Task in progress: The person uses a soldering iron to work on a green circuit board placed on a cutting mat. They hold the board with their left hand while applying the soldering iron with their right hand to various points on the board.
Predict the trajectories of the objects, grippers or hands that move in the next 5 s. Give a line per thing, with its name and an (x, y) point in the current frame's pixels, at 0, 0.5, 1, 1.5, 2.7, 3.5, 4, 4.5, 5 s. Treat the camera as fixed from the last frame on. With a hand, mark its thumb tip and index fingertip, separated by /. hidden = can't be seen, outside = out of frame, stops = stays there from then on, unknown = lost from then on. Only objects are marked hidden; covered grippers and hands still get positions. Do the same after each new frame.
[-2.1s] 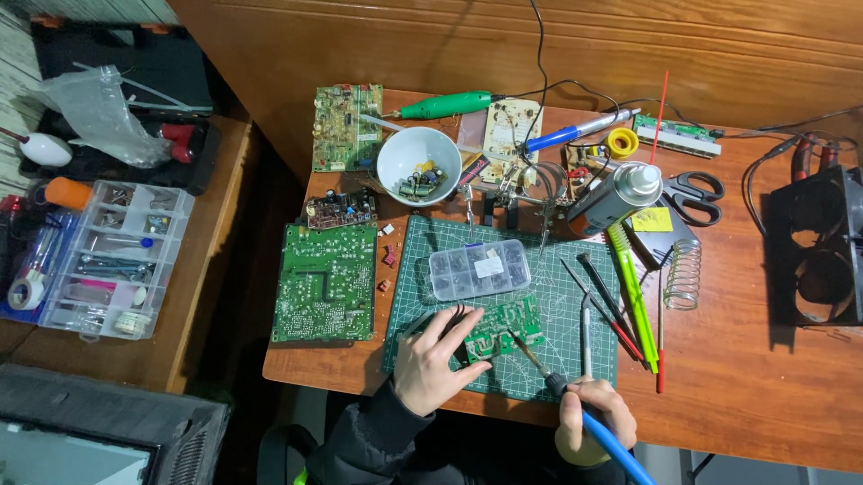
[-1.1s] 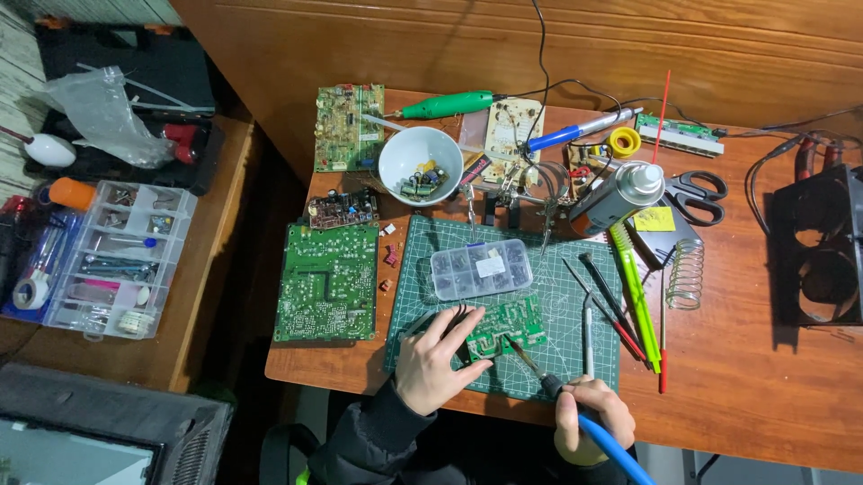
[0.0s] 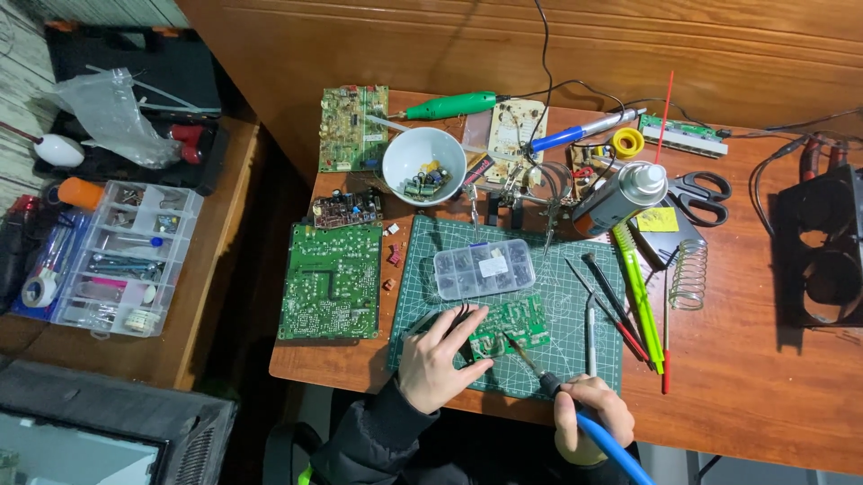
blue-handled soldering iron: (573, 408) (586, 413) (592, 418) stops
right hand: (560, 390)/(566, 392) (581, 394)/(584, 394) (589, 401)/(586, 407) (583, 398)/(580, 406) (587, 402)/(584, 409) (594, 400)/(591, 408) stops

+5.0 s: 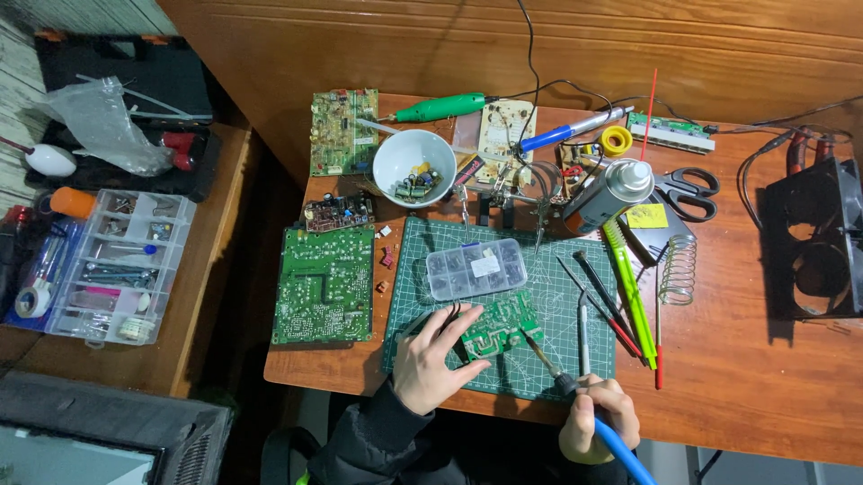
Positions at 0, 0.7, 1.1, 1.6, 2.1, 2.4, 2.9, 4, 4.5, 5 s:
blue-handled soldering iron: (588, 411) (581, 406) (568, 391) (561, 391) stops
left hand: (488, 359)/(477, 308) (484, 362)/(462, 302) (479, 356)/(471, 318) (479, 349)/(460, 353) stops
right hand: (584, 396)/(584, 398) (573, 389)/(578, 384) (558, 373)/(563, 368) (553, 375)/(557, 371) (553, 375)/(554, 374) (552, 376)/(555, 374) (553, 377)/(555, 374) (552, 379)/(553, 380) stops

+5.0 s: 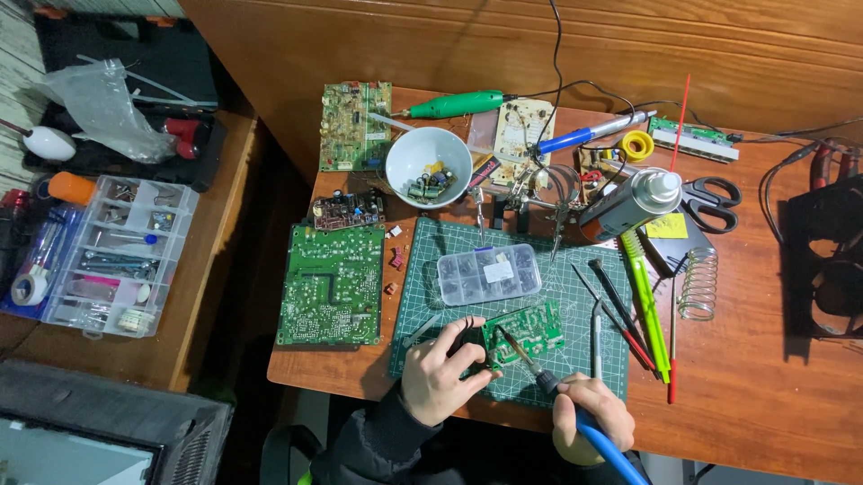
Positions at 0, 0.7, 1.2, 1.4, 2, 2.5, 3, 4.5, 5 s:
right hand: (561, 390)/(560, 391) (562, 393)/(563, 392) (564, 394)/(566, 392) (564, 395)/(565, 392) (569, 396)/(569, 390) (572, 391)/(573, 387) (577, 386)/(578, 386) (573, 388)/(573, 388) (581, 391)/(578, 391)

